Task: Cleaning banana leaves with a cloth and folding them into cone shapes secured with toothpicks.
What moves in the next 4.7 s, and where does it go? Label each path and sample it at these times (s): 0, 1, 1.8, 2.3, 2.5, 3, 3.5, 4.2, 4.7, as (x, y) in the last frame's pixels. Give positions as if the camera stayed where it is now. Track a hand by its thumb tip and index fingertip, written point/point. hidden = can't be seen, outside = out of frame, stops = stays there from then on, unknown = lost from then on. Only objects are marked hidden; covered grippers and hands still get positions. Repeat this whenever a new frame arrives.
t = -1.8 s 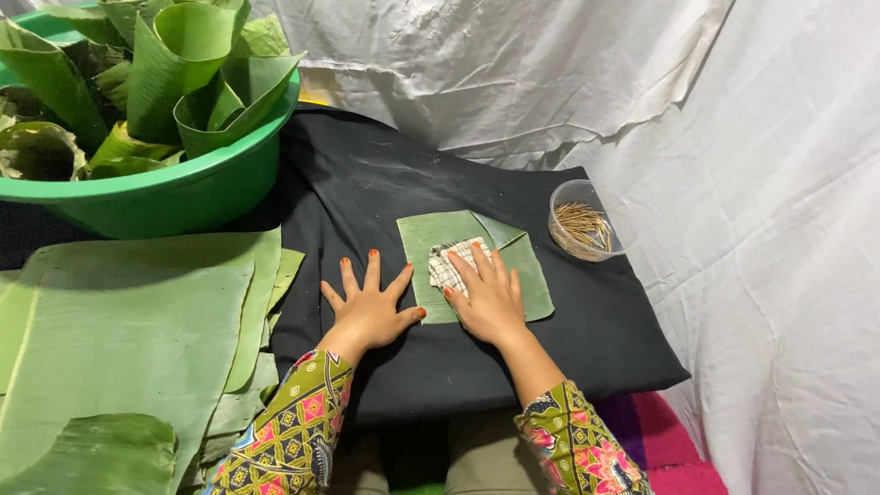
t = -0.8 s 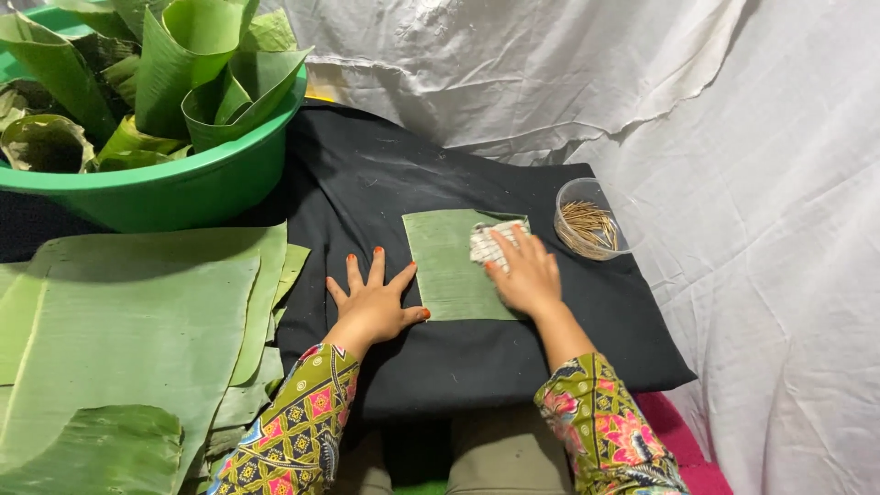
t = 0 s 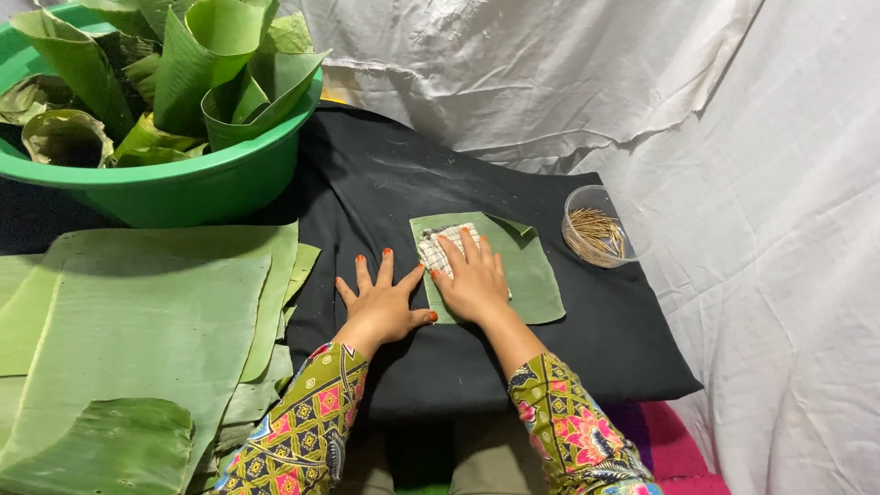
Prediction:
white checked cloth: (459, 261) (472, 240) (514, 236) (457, 244) (458, 244) (518, 249) (465, 253) (515, 263) (471, 269)
right hand: (437, 272)/(442, 240) (450, 247)/(457, 220) (495, 240)/(502, 214) (435, 251)/(442, 222) (440, 256)/(443, 226) (497, 254)/(507, 227) (444, 262)/(452, 231) (494, 268)/(504, 239) (449, 276)/(459, 244)

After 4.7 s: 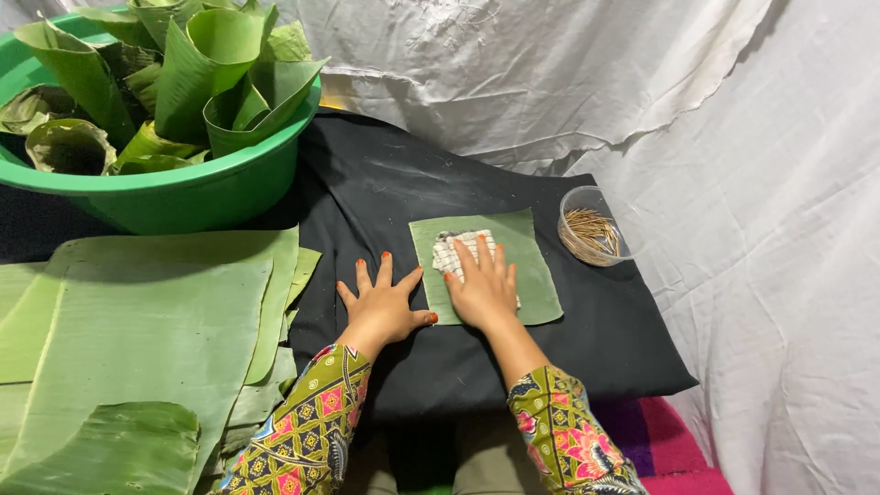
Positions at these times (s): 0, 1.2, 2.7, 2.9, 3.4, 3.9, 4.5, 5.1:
white checked cloth: (470, 268) (505, 285) (472, 265) (467, 263) (512, 244) (440, 244) (503, 238) (439, 242)
right hand: (448, 275)/(458, 244) (484, 291)/(493, 259) (450, 274)/(459, 242) (445, 274)/(451, 242) (490, 246)/(504, 221) (419, 252)/(424, 224) (482, 242)/(491, 215) (420, 253)/(421, 224)

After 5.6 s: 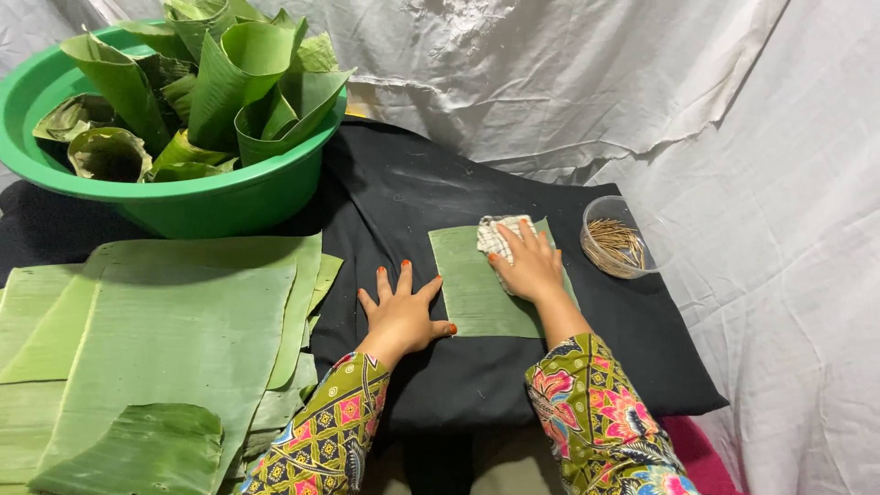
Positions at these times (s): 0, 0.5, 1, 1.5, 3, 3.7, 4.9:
white checked cloth: (514, 252) (486, 263) (518, 274) (511, 280) (482, 293) (544, 292) (541, 277)
right hand: (494, 256)/(500, 228) (464, 271)/(473, 241) (497, 280)/(506, 248) (486, 284)/(501, 255) (464, 304)/(471, 270) (522, 297)/(535, 266) (517, 281)/(533, 252)

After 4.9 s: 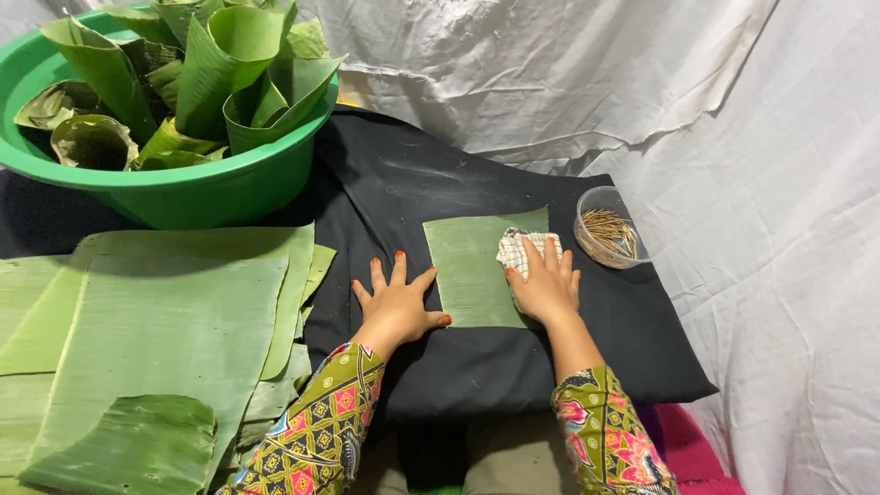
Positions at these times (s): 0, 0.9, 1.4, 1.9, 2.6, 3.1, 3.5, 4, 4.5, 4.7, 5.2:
white checked cloth: (535, 267) (516, 250) (481, 254) (536, 288) (500, 284) (500, 284) (496, 282) (445, 261) (493, 262) (464, 251) (457, 251)
left hand: (449, 316)/(431, 271) (449, 317)/(429, 271) (449, 317)/(430, 271) (447, 315)/(429, 269) (442, 319)/(428, 272) (449, 316)/(444, 273) (537, 294)/(520, 265) (487, 273)/(468, 246) (534, 276)/(522, 246) (504, 262)/(490, 234) (499, 262)/(481, 234)
right hand: (511, 270)/(527, 242) (494, 257)/(503, 226) (460, 264)/(468, 232) (515, 295)/(527, 262) (533, 282)/(534, 255) (553, 296)/(549, 269) stops

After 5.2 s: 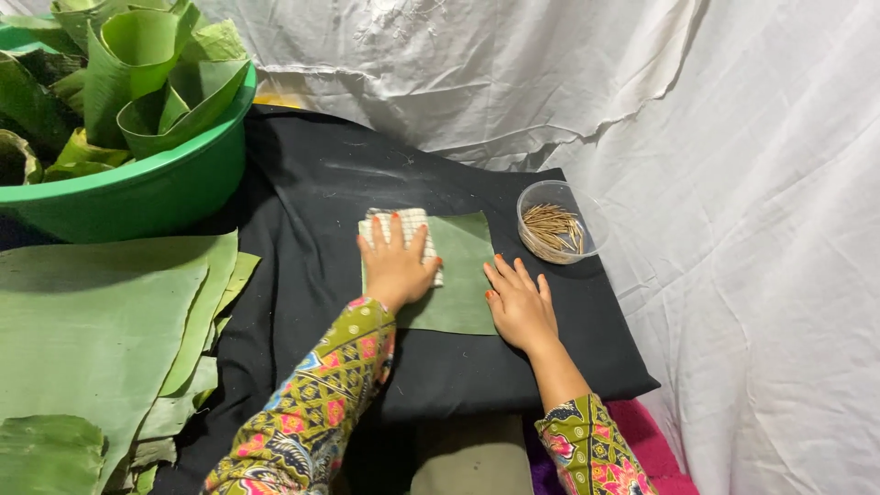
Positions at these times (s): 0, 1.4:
white checked cloth: (400, 249) (440, 288)
left hand: (437, 258)/(422, 231) (478, 306)/(463, 267)

